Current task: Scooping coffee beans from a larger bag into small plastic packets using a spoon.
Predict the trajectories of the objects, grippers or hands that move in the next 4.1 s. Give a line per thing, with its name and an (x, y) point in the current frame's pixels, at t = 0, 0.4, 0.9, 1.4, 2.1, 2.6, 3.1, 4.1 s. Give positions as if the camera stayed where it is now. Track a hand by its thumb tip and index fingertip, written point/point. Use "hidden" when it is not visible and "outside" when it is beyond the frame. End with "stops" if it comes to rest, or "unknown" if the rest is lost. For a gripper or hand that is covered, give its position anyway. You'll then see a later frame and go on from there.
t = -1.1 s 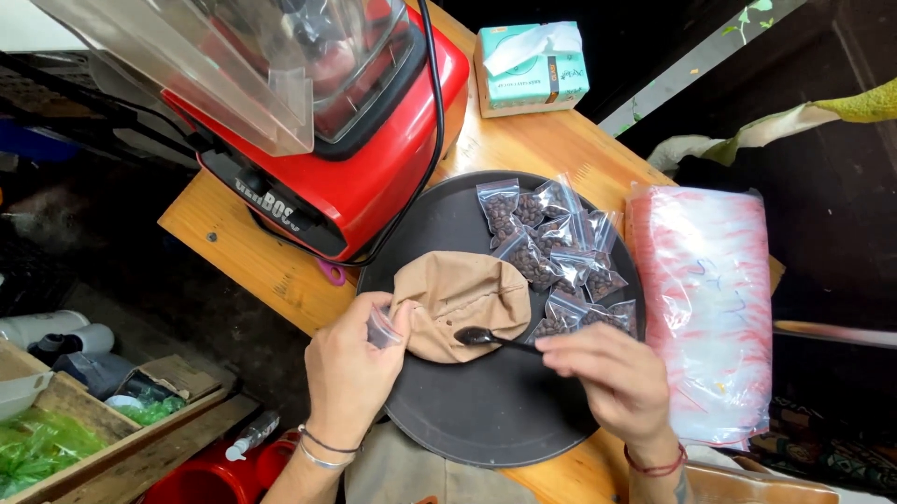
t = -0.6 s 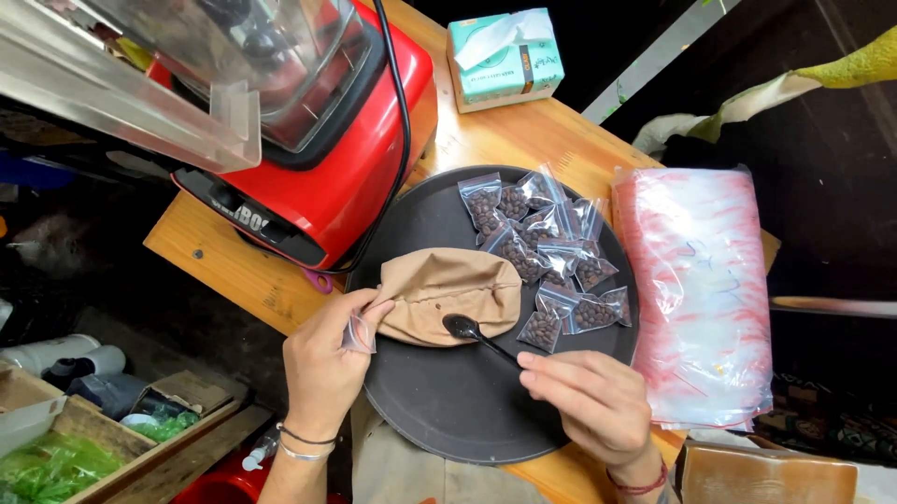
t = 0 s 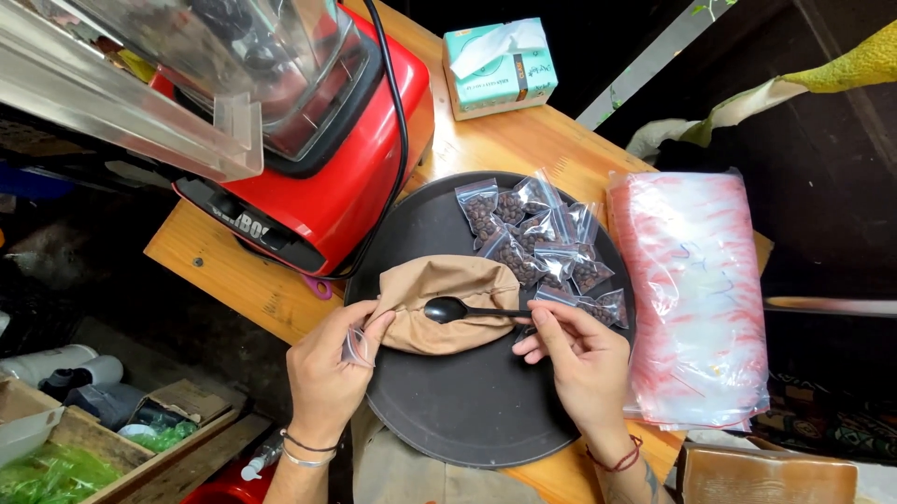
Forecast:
black plastic spoon: (474, 312) (497, 305) (426, 335) (445, 305) (531, 279) stops
small clear zip packet of coffee beans: (356, 349) (322, 355) (308, 446) (311, 441) (428, 381) (482, 385) (507, 382) (497, 395)
left hand: (389, 318)/(375, 305) (362, 326)/(352, 316) (343, 412)/(333, 405) (353, 416)/(339, 409) (426, 398)/(453, 360) (476, 404)/(479, 319) (505, 366)/(505, 365) (495, 365)/(494, 371)
right hand: (541, 314)/(531, 304) (578, 309)/(566, 300) (395, 309)/(393, 312) (522, 304)/(516, 301) (590, 329)/(603, 302) (497, 376)/(497, 364) (513, 352)/(511, 350) (505, 360)/(505, 360)

